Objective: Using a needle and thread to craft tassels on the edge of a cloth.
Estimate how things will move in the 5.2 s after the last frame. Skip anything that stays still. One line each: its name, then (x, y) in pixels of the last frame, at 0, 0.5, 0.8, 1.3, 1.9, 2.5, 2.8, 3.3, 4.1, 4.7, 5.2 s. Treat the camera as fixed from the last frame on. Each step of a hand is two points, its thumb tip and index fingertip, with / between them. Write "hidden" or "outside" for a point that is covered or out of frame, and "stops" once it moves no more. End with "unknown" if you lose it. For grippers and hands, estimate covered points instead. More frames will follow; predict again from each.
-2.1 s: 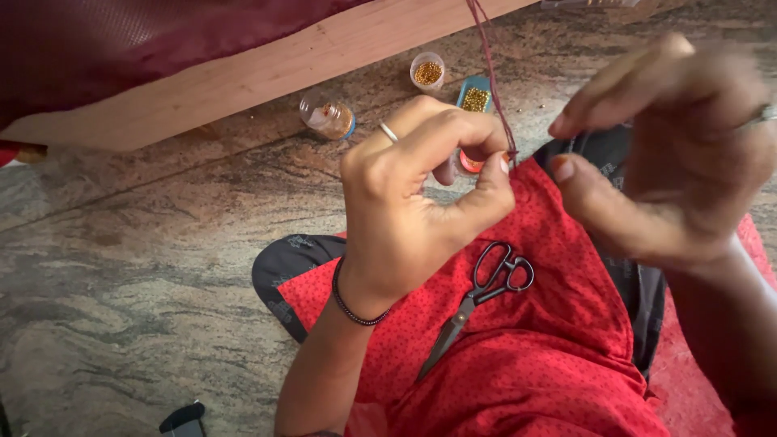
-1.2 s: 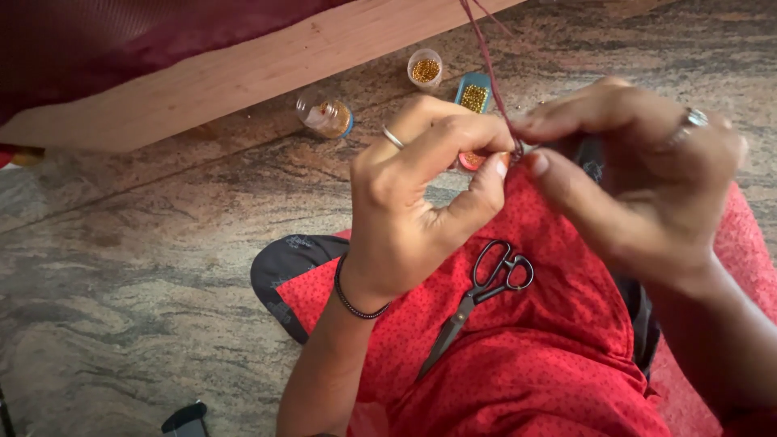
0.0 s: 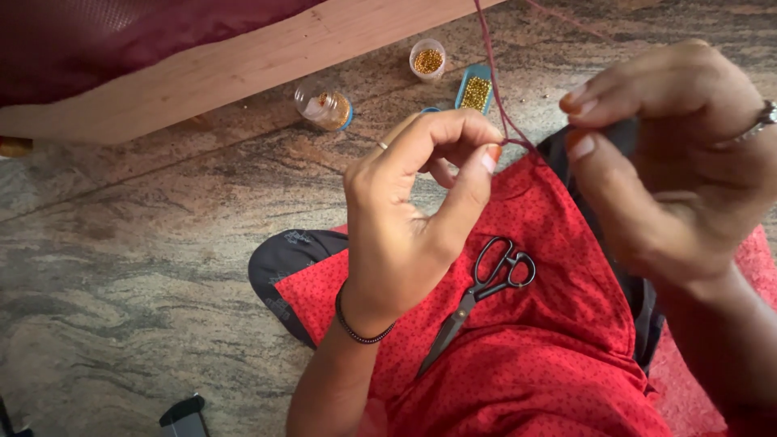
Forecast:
maroon thread: (501, 107) (502, 110) (504, 111) (503, 114) (493, 108) (473, 18) (475, 74) (483, 108) (491, 101) (475, 14) (478, 77)
left hand: (483, 151)/(485, 146) (489, 154)/(490, 158) (489, 158)/(493, 160) (491, 161)/(494, 164) (482, 161)/(479, 155) (437, 142)/(465, 135) (485, 139)/(466, 137) (476, 173)/(462, 161) (473, 149)/(458, 135) (439, 159)/(461, 164) (477, 163)/(465, 154)
right hand: (587, 142)/(603, 128) (540, 170)/(541, 150) (535, 166)/(536, 142) (530, 155)/(543, 137) (516, 140)/(540, 134) (504, 135)/(533, 126) (496, 151)/(511, 143) (522, 164)/(550, 136) (513, 152)/(576, 48) (506, 155)/(569, 60) (513, 151)/(565, 42)

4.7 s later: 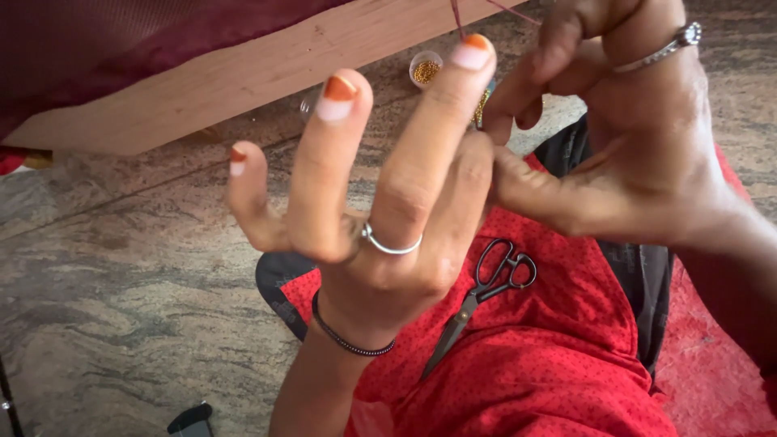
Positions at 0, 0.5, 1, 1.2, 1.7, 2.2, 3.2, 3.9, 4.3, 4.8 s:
maroon thread: (458, 17) (465, 77) (468, 69) (459, 31) (459, 93) (465, 99) (467, 74) (461, 72) (465, 86) (457, 90)
left hand: (429, 159)/(452, 163) (468, 162)/(455, 153) (438, 163)/(455, 148) (436, 152)/(456, 135) (463, 163)/(443, 156) (472, 167)/(455, 157) (451, 150)/(455, 148) (458, 158)/(451, 151) (447, 168)/(441, 158) (445, 176)/(428, 152)
right hand: (496, 153)/(550, 57) (503, 149)/(547, 40) (492, 148)/(550, 56) (495, 153)/(554, 59) (494, 165)/(552, 59) (486, 169)/(542, 68) (491, 143)/(534, 66) (490, 146)/(539, 54) (493, 150)/(535, 51) (486, 156)/(531, 65)

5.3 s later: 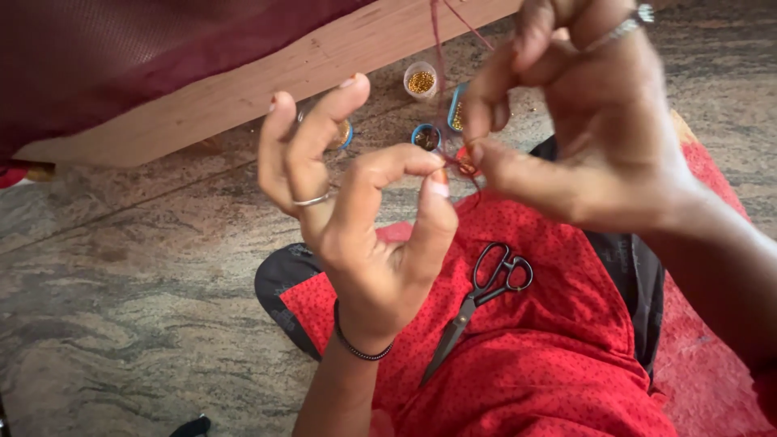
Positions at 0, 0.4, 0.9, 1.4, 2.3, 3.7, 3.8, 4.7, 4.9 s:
left hand: (443, 183)/(429, 172) (443, 168)/(436, 162) (452, 175)/(443, 164) (444, 163)/(437, 156) (446, 167)/(416, 145) (432, 191)/(432, 191) (432, 188)/(435, 187) (442, 182)/(442, 180) (419, 172)/(412, 164)
right hand: (486, 156)/(520, 63) (479, 161)/(484, 144) (478, 158)/(496, 149) (471, 153)/(490, 147) (471, 153)/(484, 144) (464, 150)/(454, 151) (471, 125)/(463, 131) (460, 165)/(471, 155) (467, 157)/(478, 149)

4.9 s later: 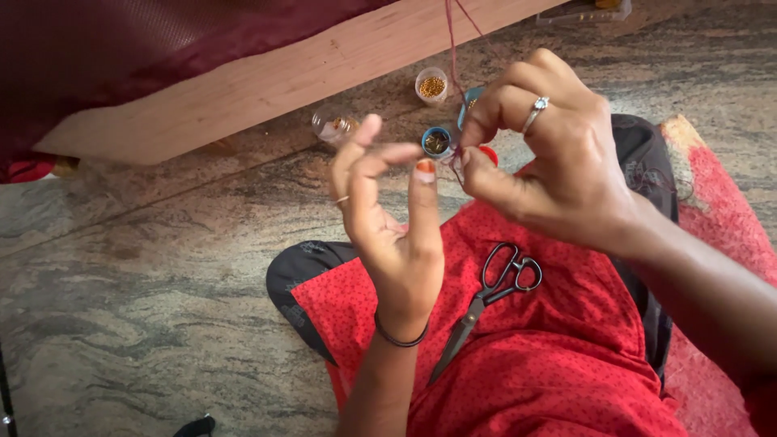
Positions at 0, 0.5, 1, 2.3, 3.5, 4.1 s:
left hand: (428, 167)/(421, 159) (448, 151)/(438, 156) (459, 168)/(449, 154) (448, 186)/(448, 173) (443, 193)/(443, 186) (423, 196)/(421, 180)
right hand: (474, 154)/(485, 146) (472, 164)/(483, 148) (476, 157)/(488, 146) (474, 164)/(480, 153) (476, 150)/(462, 143) (482, 117)/(479, 118)

